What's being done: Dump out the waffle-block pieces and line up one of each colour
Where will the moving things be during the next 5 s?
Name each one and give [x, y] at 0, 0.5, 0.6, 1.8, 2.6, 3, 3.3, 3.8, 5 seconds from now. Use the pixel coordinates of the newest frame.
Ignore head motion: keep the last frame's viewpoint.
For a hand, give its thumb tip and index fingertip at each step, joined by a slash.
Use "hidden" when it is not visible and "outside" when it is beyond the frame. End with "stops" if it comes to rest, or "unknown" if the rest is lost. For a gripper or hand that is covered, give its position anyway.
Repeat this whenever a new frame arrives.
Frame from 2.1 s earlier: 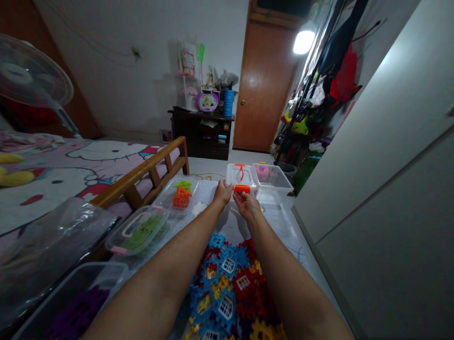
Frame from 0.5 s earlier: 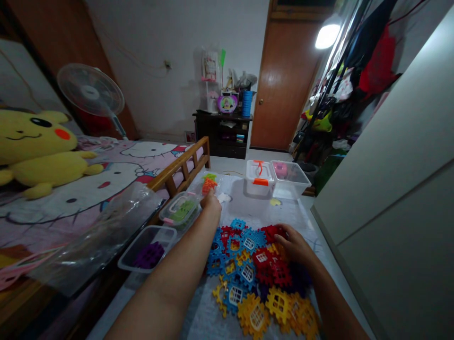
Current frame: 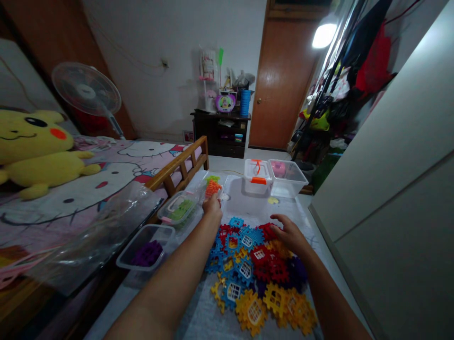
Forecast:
shallow clear plastic case: [212, 188] [225, 199] [225, 200] [236, 204] [232, 209] [242, 219] [237, 217] [235, 212] [247, 208]
bunch of orange waffle blocks: [212, 190] [221, 200] [221, 201] [230, 208] [225, 212] [227, 222] [228, 231] [229, 240] [219, 266]
bunch of lime waffle blocks: [213, 179] [225, 190] [226, 191] [241, 199] [238, 201] [245, 217] [247, 219] [253, 233] [249, 231]
left hand: [218, 194]/[216, 197] [220, 209]/[217, 209] [219, 211]/[217, 211] [219, 209]/[217, 212] [224, 220]/[214, 203] [222, 231]/[217, 206] [221, 245]/[219, 218] [222, 241]/[212, 215] [227, 206]/[218, 202]
right hand: [271, 226]/[268, 218] [248, 201]/[251, 198] [247, 199]/[250, 196] [262, 206]/[264, 203] [296, 228]/[299, 224] [293, 229]/[297, 224] [294, 229]/[297, 224] [297, 229]/[300, 225] [282, 211]/[287, 207]

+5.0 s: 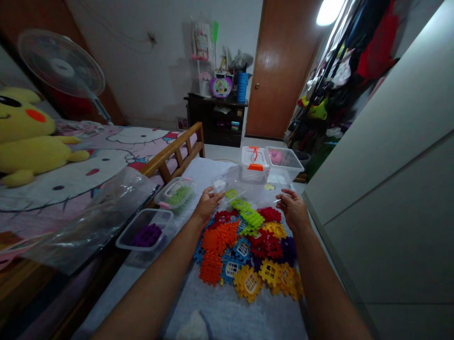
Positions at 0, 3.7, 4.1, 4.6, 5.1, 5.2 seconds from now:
shallow clear plastic case: [245, 193] [229, 166] stops
left hand: [225, 191]/[216, 188] [235, 170]/[224, 170] [238, 200]/[232, 191] [238, 223]/[237, 213] [193, 221]/[195, 206] [186, 224]/[188, 209]
right hand: [279, 195]/[283, 192] [276, 203]/[278, 202] [267, 210]/[267, 206] [246, 235]/[243, 215] [258, 232]/[247, 226] [257, 232]/[247, 224]

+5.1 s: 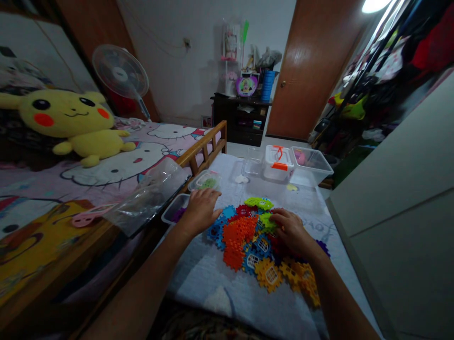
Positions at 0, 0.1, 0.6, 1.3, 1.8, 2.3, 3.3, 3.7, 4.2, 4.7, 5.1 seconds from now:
small clear box with pink latches: [206, 183] [206, 183] [220, 185] [237, 187] [240, 188] [240, 192] [239, 192] [240, 191] [240, 191] [234, 193] [234, 193]
clear lid with white handle: [206, 180] [206, 180] [219, 182] [237, 183] [240, 184] [239, 187] [239, 187] [240, 186] [240, 187] [234, 186] [234, 186]
bunch of green waffle blocks: [209, 183] [209, 183] [222, 185] [240, 188] [242, 189] [240, 192] [239, 192] [239, 191] [239, 191] [234, 193] [234, 192]
left hand: [220, 209]/[222, 197] [214, 211]/[216, 199] [221, 191]/[214, 171] [237, 200]/[236, 178] [244, 189]/[241, 178] [226, 185]/[223, 186] [225, 185]/[226, 186] [223, 185]/[227, 188] [220, 189]/[223, 188] [236, 204]/[222, 181] [238, 204]/[222, 180]
right hand: [279, 229]/[268, 222] [279, 229]/[268, 220] [277, 226]/[271, 218] [273, 217]/[268, 210] [253, 180]/[254, 178] [249, 178]/[251, 185] [249, 178]/[249, 189] [251, 178]/[251, 189] [256, 179]/[253, 182] [241, 183]/[236, 181] [241, 182]/[237, 179]

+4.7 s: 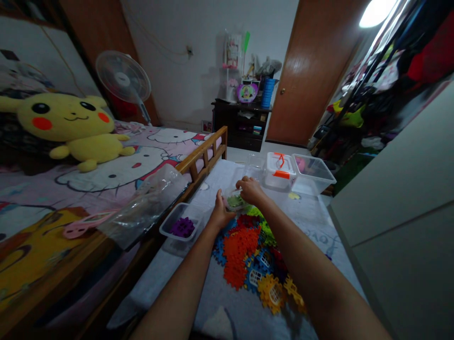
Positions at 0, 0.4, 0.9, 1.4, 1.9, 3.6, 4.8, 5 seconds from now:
small clear box with pink latches: [235, 202] [235, 202] [239, 202] [257, 219] [254, 216] [241, 210] stops
clear lid with white handle: [235, 195] [235, 194] [252, 193] [300, 206] [292, 211] [241, 204] stops
bunch of green waffle blocks: [235, 201] [235, 201] [240, 201] [265, 218] [277, 284] stops
left hand: [237, 213]/[223, 188] [239, 213]/[223, 187] [240, 212]/[231, 191] [246, 224]/[264, 209] [243, 222]/[262, 207] [240, 226]/[235, 197] [235, 210]/[233, 197] [235, 208]/[233, 198]
right hand: [242, 191]/[237, 189] [242, 190]/[238, 187] [259, 189]/[253, 186] [304, 202]/[301, 203] [299, 210]/[296, 213] [255, 202]/[245, 201] [259, 203]/[254, 193] [258, 203]/[258, 193]

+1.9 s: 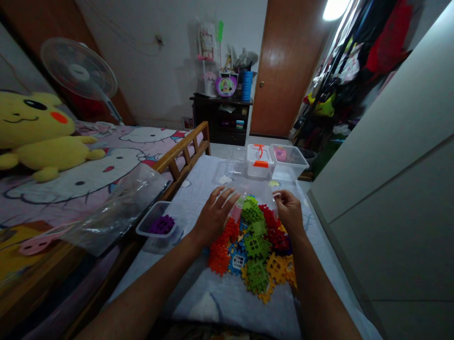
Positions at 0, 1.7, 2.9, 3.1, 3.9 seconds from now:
small clear box with pink latches: [235, 206] [222, 202] [224, 202] [225, 202] [226, 192]
clear lid with white handle: [270, 196] [223, 196] [224, 197] [224, 197] [226, 187]
left hand: [224, 212]/[240, 196] [220, 216]/[215, 190] [215, 202]/[213, 190] [214, 200]/[213, 191] [223, 190]/[219, 183]
right hand: [275, 194]/[273, 198] [234, 192]/[225, 193] [239, 193]/[235, 184] [239, 193]/[238, 184] [240, 181]/[240, 170]

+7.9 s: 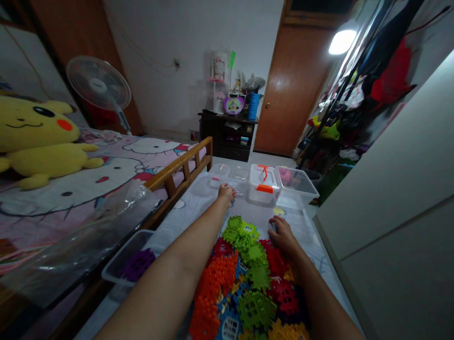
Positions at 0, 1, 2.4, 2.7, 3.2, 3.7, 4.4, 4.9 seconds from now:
small open clear tub: [131, 261] [138, 249] [302, 255] [288, 259] [267, 262] [283, 263] [276, 248] [209, 196]
bunch of purple waffle blocks: [138, 264] hidden [294, 251] [282, 257] [263, 262] stops
right hand: [270, 231]/[268, 222] [272, 228]/[268, 221] [320, 275]/[319, 247] [302, 277]/[304, 244] [272, 280]/[283, 237] [285, 282]/[295, 236] [292, 248]/[283, 224] [280, 243]/[285, 228]

